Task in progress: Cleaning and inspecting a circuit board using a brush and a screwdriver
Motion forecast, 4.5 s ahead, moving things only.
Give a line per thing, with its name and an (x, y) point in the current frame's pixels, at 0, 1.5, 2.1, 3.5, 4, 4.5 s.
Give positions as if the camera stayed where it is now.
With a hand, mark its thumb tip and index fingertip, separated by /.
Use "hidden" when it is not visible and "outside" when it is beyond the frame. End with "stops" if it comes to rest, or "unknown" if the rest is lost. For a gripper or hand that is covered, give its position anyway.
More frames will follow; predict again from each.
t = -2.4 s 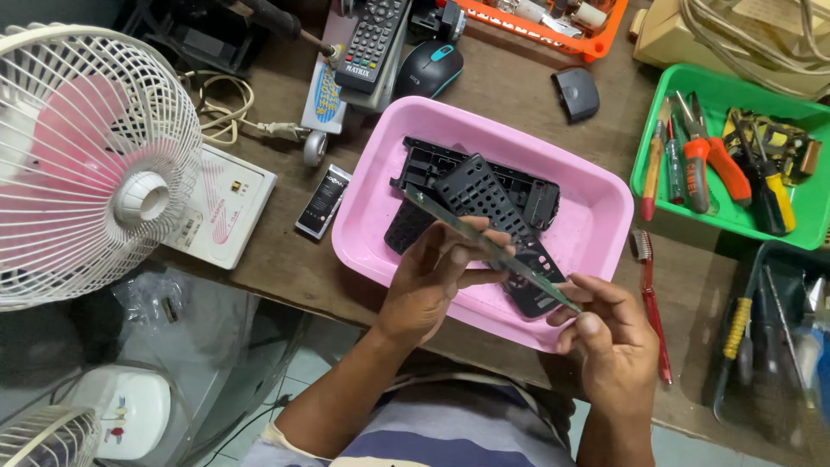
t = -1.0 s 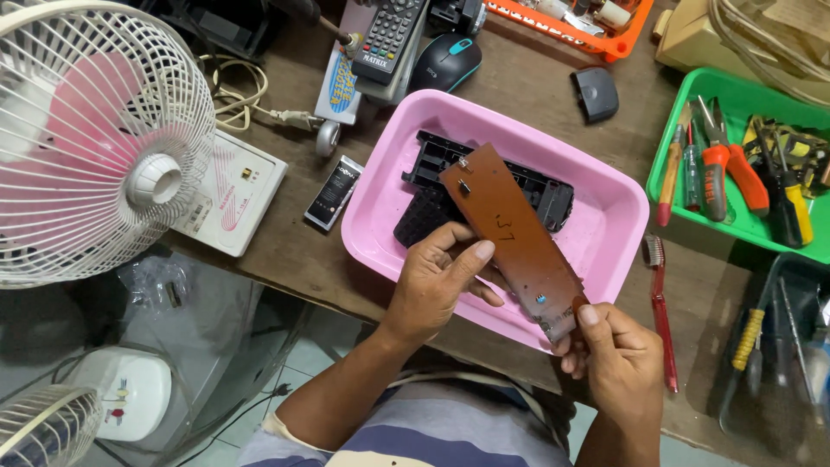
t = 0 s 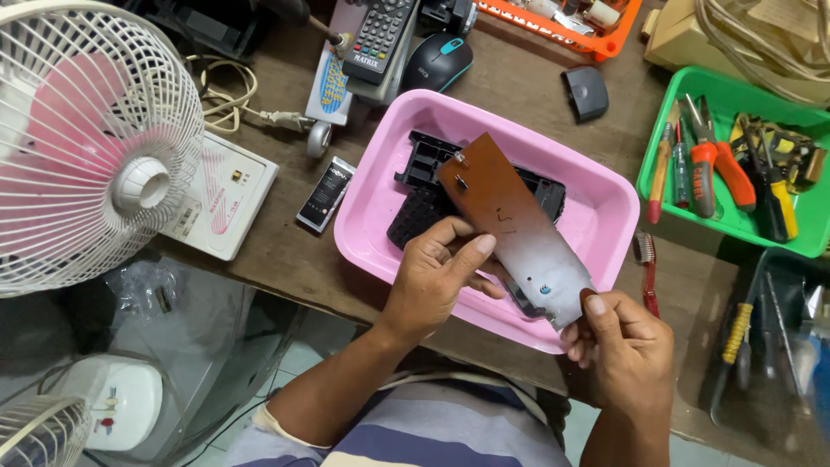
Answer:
green and brown circuit board: (516, 230) (582, 120) (604, 169) (492, 175) (494, 173) (491, 168)
red toothbrush: (650, 298) hidden hidden (651, 293) (594, 310) (525, 300)
left hand: (490, 242)/(491, 247) (568, 128)/(584, 110) (546, 173)/(549, 124) (448, 156)/(524, 150) (458, 159)/(528, 147) (457, 164)/(527, 146)
right hand: (593, 296)/(580, 327) (600, 206)/(598, 204) (621, 206)/(616, 212) (647, 313)/(666, 304) (600, 346)/(604, 325) (534, 331)/(532, 302)

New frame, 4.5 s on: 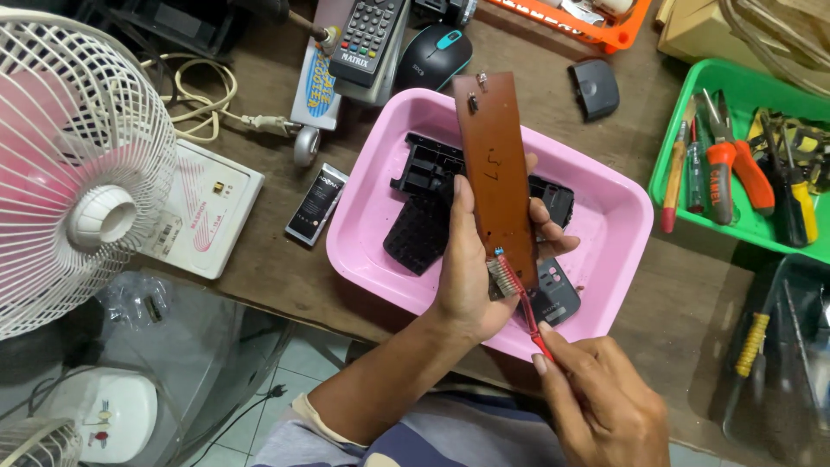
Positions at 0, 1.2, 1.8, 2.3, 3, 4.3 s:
green and brown circuit board: (495, 184) (497, 186) (512, 195) (521, 198) (497, 192) (525, 272)
red toothbrush: (533, 327) (562, 330) (556, 326) (556, 326) (553, 331) (566, 305)
left hand: (459, 180)/(535, 159) (463, 176)/(534, 161) (475, 180)/(553, 173) (483, 182)/(567, 180) (461, 188)/(535, 166) (486, 253)/(558, 308)
right hand: (543, 360)/(540, 329) (576, 375)/(575, 335) (566, 365)/(565, 332) (569, 374)/(569, 335) (564, 378)/(561, 338) (587, 349)/(584, 305)

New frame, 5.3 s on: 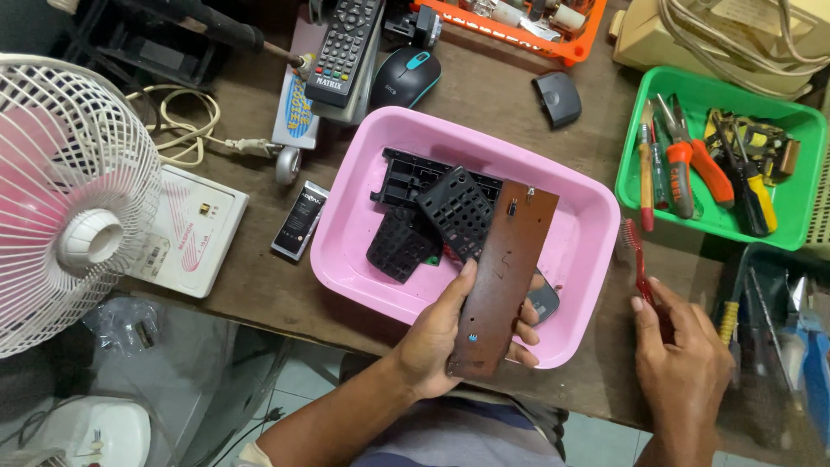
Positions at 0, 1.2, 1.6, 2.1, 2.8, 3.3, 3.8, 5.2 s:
green and brown circuit board: (503, 279) (559, 188) (543, 182) (542, 186) (543, 182) (538, 178) (535, 164) (520, 152)
red toothbrush: (645, 285) hidden hidden hidden hidden hidden (659, 309) hidden
left hand: (469, 261)/(542, 283) (529, 206)/(545, 191) (513, 202)/(525, 180) (517, 214)/(524, 169) (515, 213)/(524, 169) (519, 193)/(535, 172) (516, 189)/(529, 182) (482, 154)/(483, 138)
right hand: (641, 303)/(653, 281) (586, 208)/(566, 198) (576, 219)/(560, 208) (568, 221)/(553, 209) (570, 221)/(556, 207) (561, 220)/(553, 205) (524, 241)/(575, 177) (538, 234)/(588, 175)

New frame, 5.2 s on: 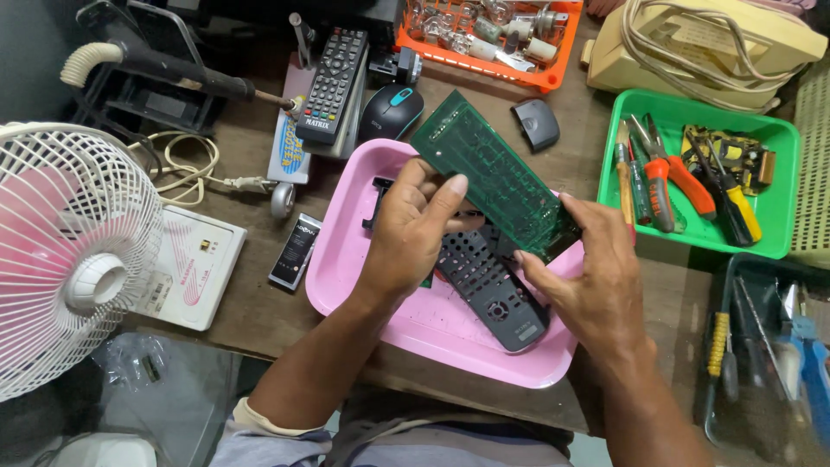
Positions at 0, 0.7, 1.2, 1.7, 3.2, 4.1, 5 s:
green and brown circuit board: (497, 178) (494, 185) (496, 185) (496, 185) (497, 184) (492, 174) (489, 229)
left hand: (459, 182)/(461, 167) (419, 165)/(422, 135) (399, 146)/(424, 141) (433, 172)/(431, 142) (422, 163)/(432, 143) (461, 205)/(476, 191) (456, 222)/(481, 212)
right hand: (521, 254)/(563, 196) (537, 256)/(591, 180) (540, 256)/(593, 181) (541, 251)/(593, 178) (541, 249)/(579, 188) (526, 255)/(569, 202) (582, 230)/(576, 211)

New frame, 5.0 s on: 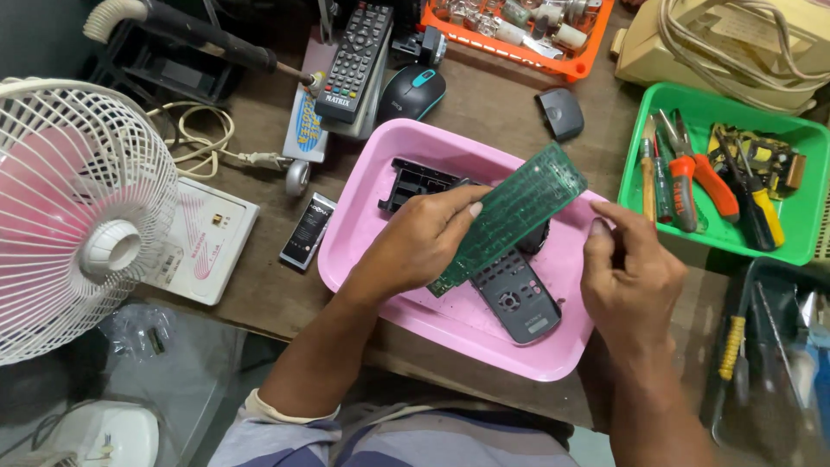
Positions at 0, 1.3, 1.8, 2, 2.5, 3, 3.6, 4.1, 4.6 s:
green and brown circuit board: (508, 218) (519, 251) (515, 245) (516, 248) (524, 240) (517, 243) (512, 235) (505, 230) (500, 226)
clear-handled red tester screwdriver: (661, 180) (661, 180) (661, 180) (661, 180) (661, 180) (676, 149) (634, 253) (544, 317) (500, 332)
left hand: (475, 209)/(501, 200) (492, 296)/(517, 218) (490, 290)/(504, 219) (493, 287)/(508, 218) (500, 277)/(515, 209) (499, 288)/(495, 223) (470, 221)/(485, 212) stops
right hand: (603, 225)/(599, 205) (672, 202)/(661, 191) (675, 202)/(680, 202) (686, 195)/(681, 198) (680, 188)/(678, 188) (679, 172)/(688, 186) (658, 271)/(667, 240) (522, 364)/(549, 319) (512, 347)/(526, 343)

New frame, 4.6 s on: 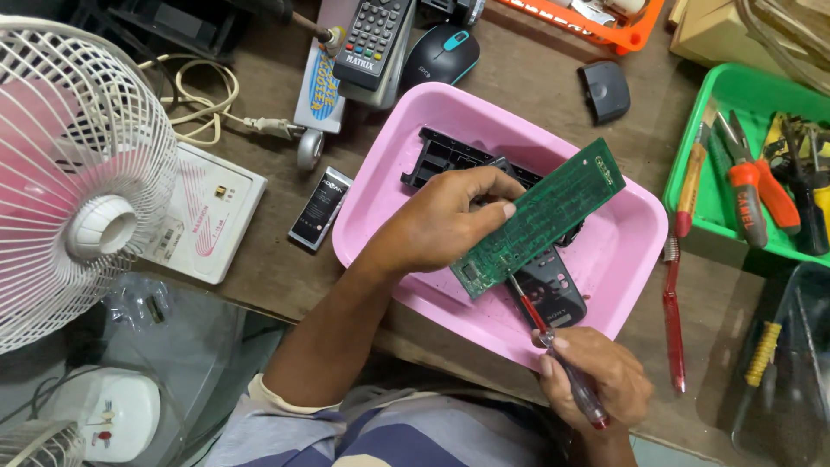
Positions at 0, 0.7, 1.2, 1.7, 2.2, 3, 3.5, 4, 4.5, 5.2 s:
green and brown circuit board: (539, 217) (540, 215) (543, 217) (545, 212) (543, 210) (547, 199) (532, 161) (566, 186) stops
clear-handled red tester screwdriver: (554, 348) (557, 343) (555, 339) (554, 339) (548, 347) (551, 346) (590, 348) (625, 352) (642, 353) (633, 348)
left hand: (507, 208)/(526, 205) (513, 205)/(533, 193) (512, 209)/(541, 202) (512, 206)/(541, 198) (511, 206)/(537, 195) (512, 200)/(537, 184) (504, 210)/(516, 176) (543, 239)/(551, 204) stops
right hand: (541, 347)/(557, 344) (540, 345)/(556, 338) (539, 341)/(551, 334) (537, 343)/(549, 336) (532, 347)/(543, 348) (537, 351)/(548, 346) (562, 344)/(579, 339) (591, 340)/(605, 336) (606, 342)/(624, 338) (595, 337)/(614, 330)

